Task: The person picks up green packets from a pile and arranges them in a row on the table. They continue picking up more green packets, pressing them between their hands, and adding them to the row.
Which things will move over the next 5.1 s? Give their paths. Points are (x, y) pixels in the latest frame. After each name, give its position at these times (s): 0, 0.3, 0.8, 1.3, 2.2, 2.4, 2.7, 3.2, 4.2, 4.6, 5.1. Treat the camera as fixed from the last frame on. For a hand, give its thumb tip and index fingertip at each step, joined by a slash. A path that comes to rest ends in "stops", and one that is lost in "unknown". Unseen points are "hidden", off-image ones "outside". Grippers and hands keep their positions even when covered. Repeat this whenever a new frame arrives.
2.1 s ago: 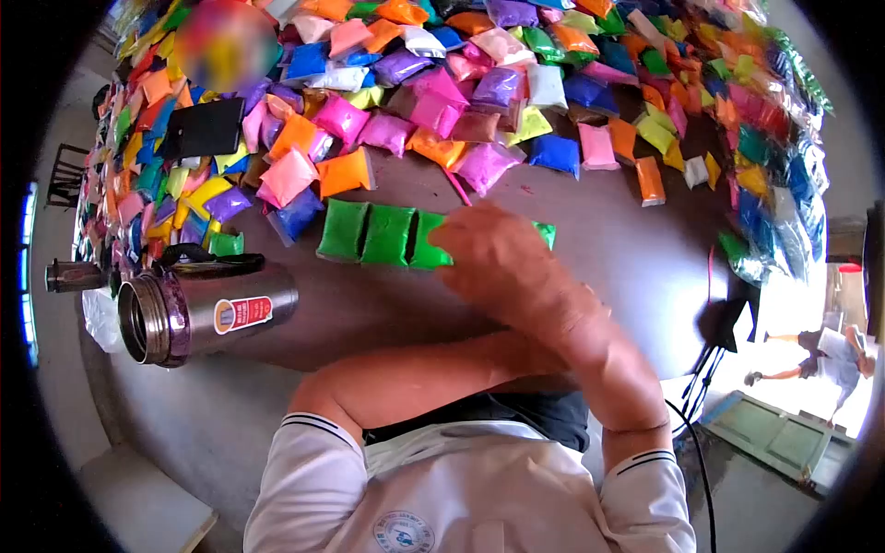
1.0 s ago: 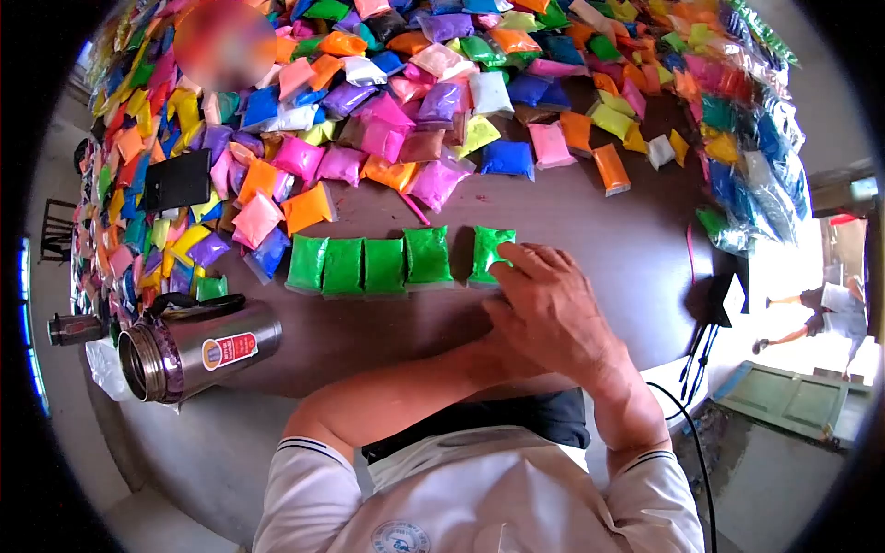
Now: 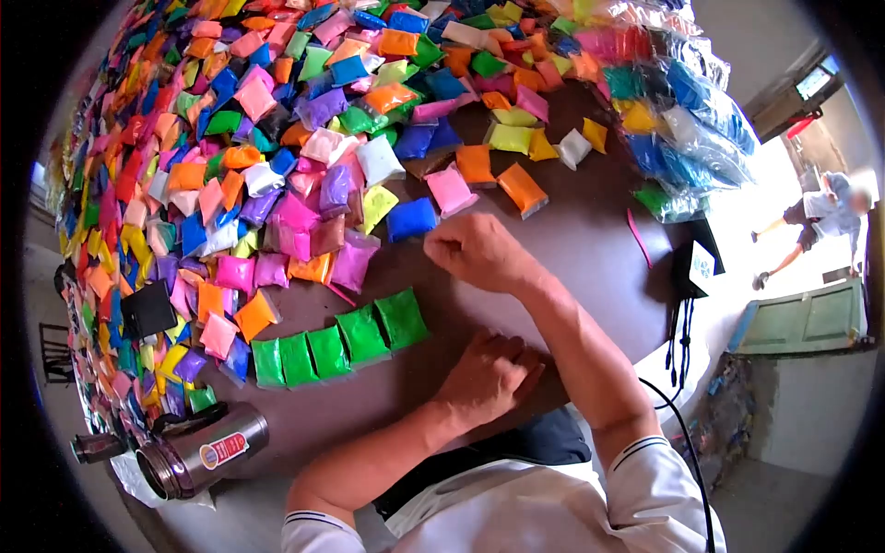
green packet: (362, 120) (362, 120) (375, 104) (545, 264) (497, 304) (499, 302) (495, 291) (494, 288) (491, 300) (492, 290) (487, 289)
left hand: (533, 371)/(526, 368) (531, 373)/(520, 369) (529, 375)/(517, 370) (524, 354)/(510, 361) (504, 333)/(504, 350) (501, 331)/(503, 347) (478, 316)/(489, 343) (479, 313)/(496, 346) (500, 327)/(510, 339) (494, 320)/(506, 340) (489, 316)/(498, 342)
right hand: (433, 251)/(436, 248) (393, 140)/(388, 133) (388, 117)/(386, 114) (573, 254)/(545, 239) (502, 323)/(502, 325) (502, 313)/(506, 322) (500, 297)/(503, 308) (511, 262)/(477, 277) (486, 296)/(488, 301) (481, 289)/(483, 297) (483, 301)/(485, 304)

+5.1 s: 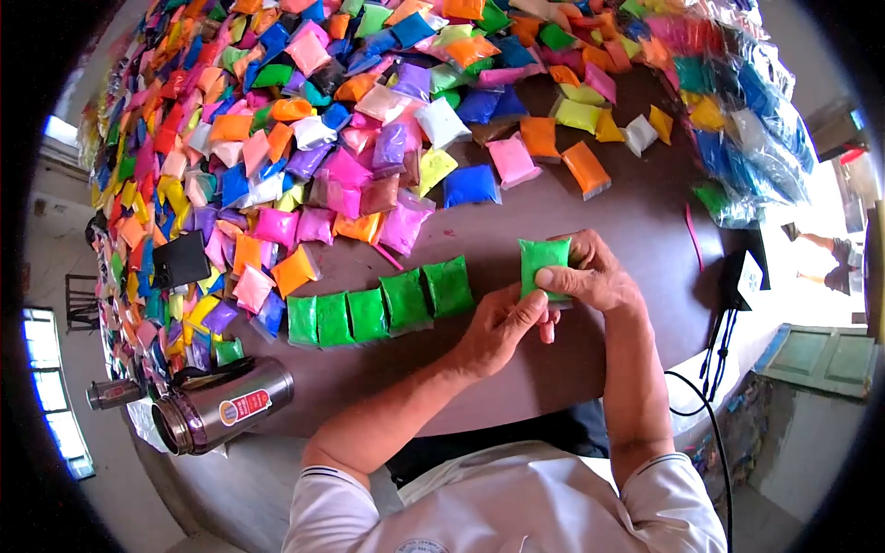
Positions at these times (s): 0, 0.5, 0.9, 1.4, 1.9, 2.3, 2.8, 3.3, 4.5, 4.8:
right hand: (540, 281)/(540, 284) (537, 263)/(532, 267) (538, 260)/(533, 264) (543, 252)/(543, 269) (544, 260)/(531, 264) (539, 283)/(536, 281) (537, 258)/(535, 268) (541, 274)/(528, 279) (551, 258)/(534, 258) (546, 271)/(531, 266)

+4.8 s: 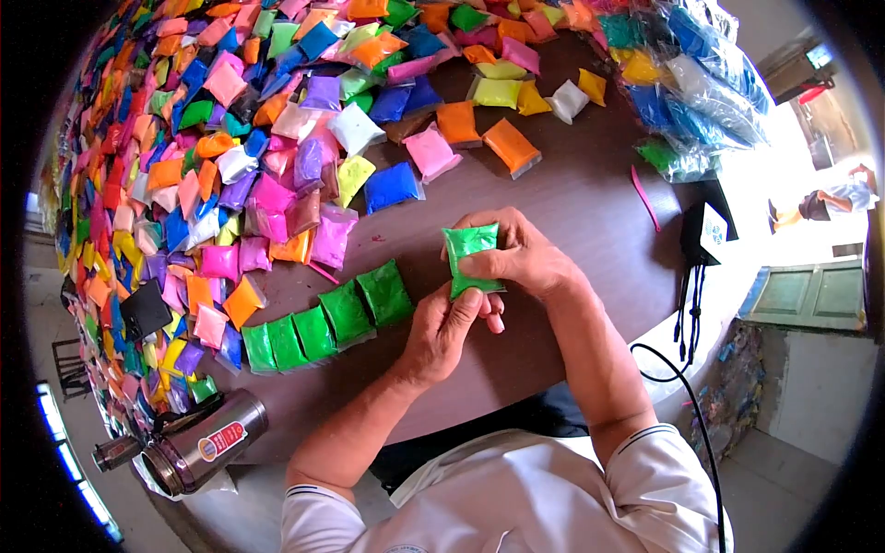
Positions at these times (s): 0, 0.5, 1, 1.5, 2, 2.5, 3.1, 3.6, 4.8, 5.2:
green packet: (473, 259) (473, 258) (473, 258) (472, 259) (474, 262) (464, 250) (481, 266) (489, 273) (479, 275) (472, 274)
left hand: (474, 290)/(484, 312) (474, 290)/(485, 311) (476, 291)/(485, 312) (474, 290)/(486, 311) (478, 294)/(489, 315) (460, 284)/(482, 315) (450, 280)/(485, 309) (474, 308)/(504, 312) (467, 290)/(501, 286) (480, 294)/(499, 296)
right hand: (469, 264)/(455, 261) (463, 256)/(455, 261) (474, 246)/(455, 255) (479, 241)/(465, 253) (471, 274)/(480, 287) (464, 239)/(471, 267) (505, 278)/(463, 268) (497, 285)/(490, 270) (480, 288)/(488, 273) (473, 272)/(497, 249)

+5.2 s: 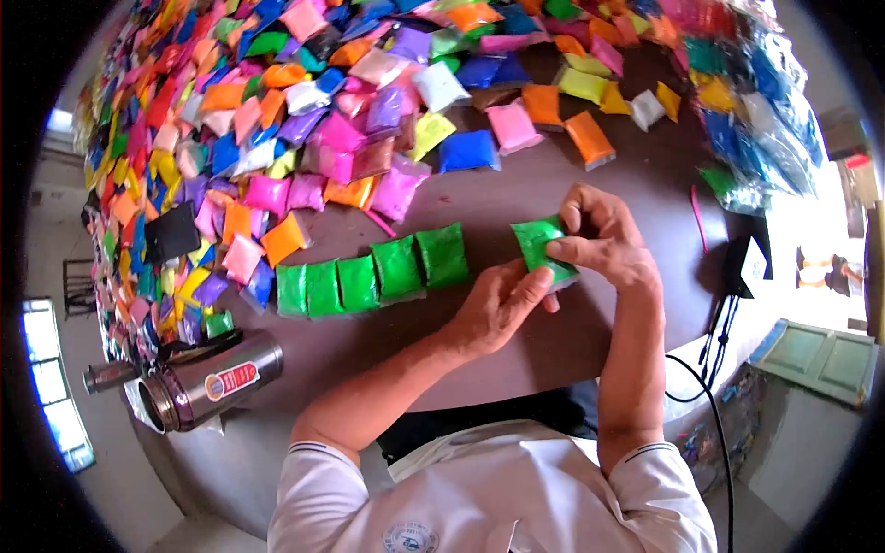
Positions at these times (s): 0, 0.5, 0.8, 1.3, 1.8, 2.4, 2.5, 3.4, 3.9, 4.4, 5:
green packet: (543, 252) (561, 269) (576, 256) (553, 261) (552, 256) (539, 217) (508, 237) (496, 244) (492, 245) (484, 251) (487, 241)
left hand: (551, 272)/(561, 280) (565, 303)/(551, 307) (559, 292)/(551, 304) (559, 291)/(556, 295) (563, 293)/(550, 300) (575, 329)/(553, 321) (575, 331)/(553, 324) (574, 330)/(552, 324) (573, 330)/(553, 324) (567, 329)/(562, 318) (570, 323)/(582, 309)
right hand: (549, 248)/(572, 232) (548, 276)/(559, 248) (591, 249)/(569, 234) (563, 261)/(551, 240) (554, 260)/(549, 256) (547, 200)/(539, 200) (518, 222)/(515, 214) (499, 234)/(496, 227) (490, 238)/(492, 218) (474, 222)/(477, 207) (385, 231)/(402, 221)

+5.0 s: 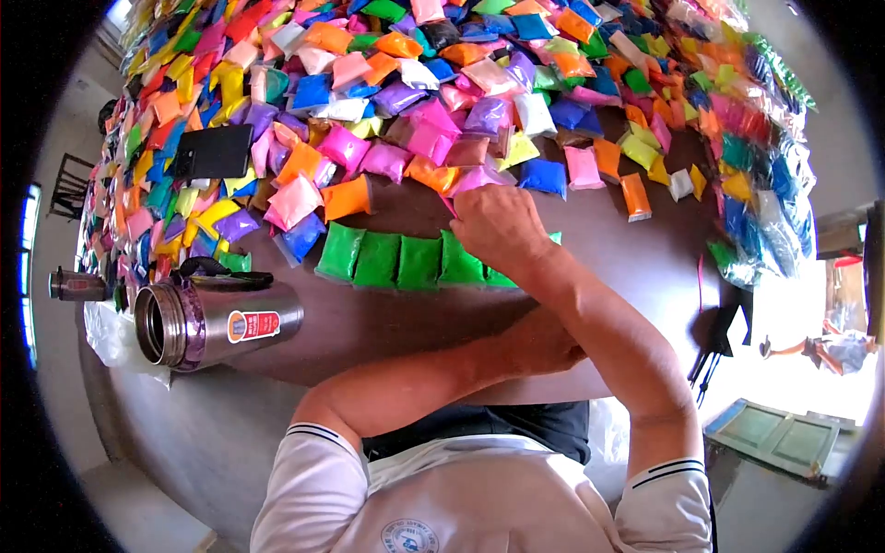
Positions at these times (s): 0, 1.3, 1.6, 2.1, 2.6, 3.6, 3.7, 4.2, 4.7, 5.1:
green packet: (636, 80) (636, 80) (636, 80) (636, 80) (636, 80) (633, 82) (641, 87) (645, 233) (609, 300) (605, 301)
pink plastic stick: (449, 206) (647, 177) (695, 235) (676, 232) (716, 268) stops
left hand: (593, 343)/(605, 333) (601, 345)/(585, 340) (602, 344)/(589, 339) (603, 343)/(588, 340) (601, 345)/(585, 341) (595, 348)/(583, 342) (593, 350)/(583, 343) (611, 323)/(593, 328) (612, 327)/(605, 318) (609, 328)/(605, 315)
right hand: (460, 221)/(477, 217) (648, 218)/(641, 207) (695, 257)/(699, 249) (685, 254)/(687, 261) (682, 207)/(686, 202) (633, 87)/(648, 76) (640, 90)/(657, 82) (659, 242)/(655, 215) (625, 318)/(617, 283) (612, 303)/(597, 293)

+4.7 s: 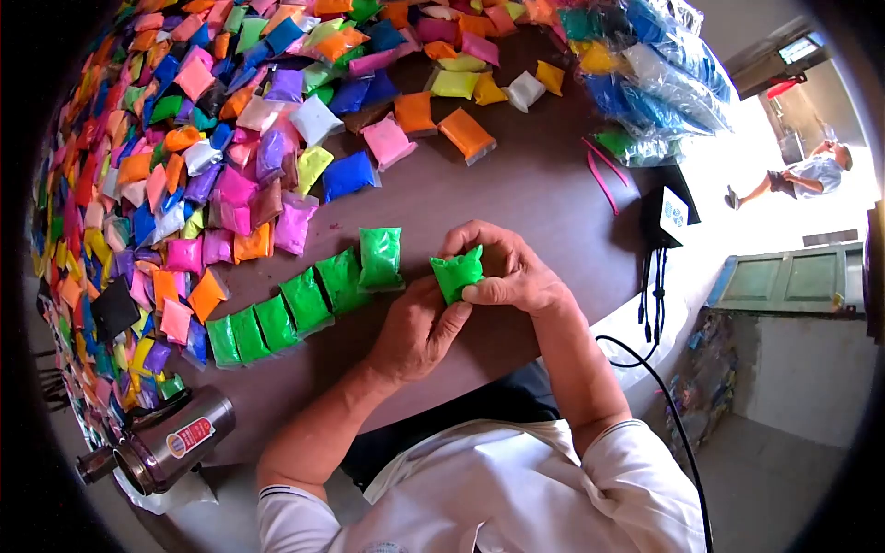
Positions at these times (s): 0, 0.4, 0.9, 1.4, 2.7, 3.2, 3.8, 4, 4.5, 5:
green packet: (458, 274) (458, 275) (448, 258) (456, 268) (467, 271) (468, 272) (467, 263) (464, 260) (465, 263) (470, 266)
left hand: (470, 304)/(468, 293) (471, 305)/(467, 289) (458, 292)/(460, 290) (468, 302)/(463, 295) (461, 298)/(464, 294) (467, 301)/(460, 308) (455, 291)/(461, 295) (451, 287)/(459, 295) (456, 291)/(459, 299) (461, 297)/(456, 306)
right hand: (466, 296)/(449, 257) (451, 282)/(441, 273) (460, 283)/(446, 274) (456, 279)/(443, 267) (461, 280)/(470, 274) (457, 287)/(456, 271) (461, 253)/(454, 264) (464, 272)/(455, 267) (466, 257)/(458, 252) (461, 272)/(457, 259)

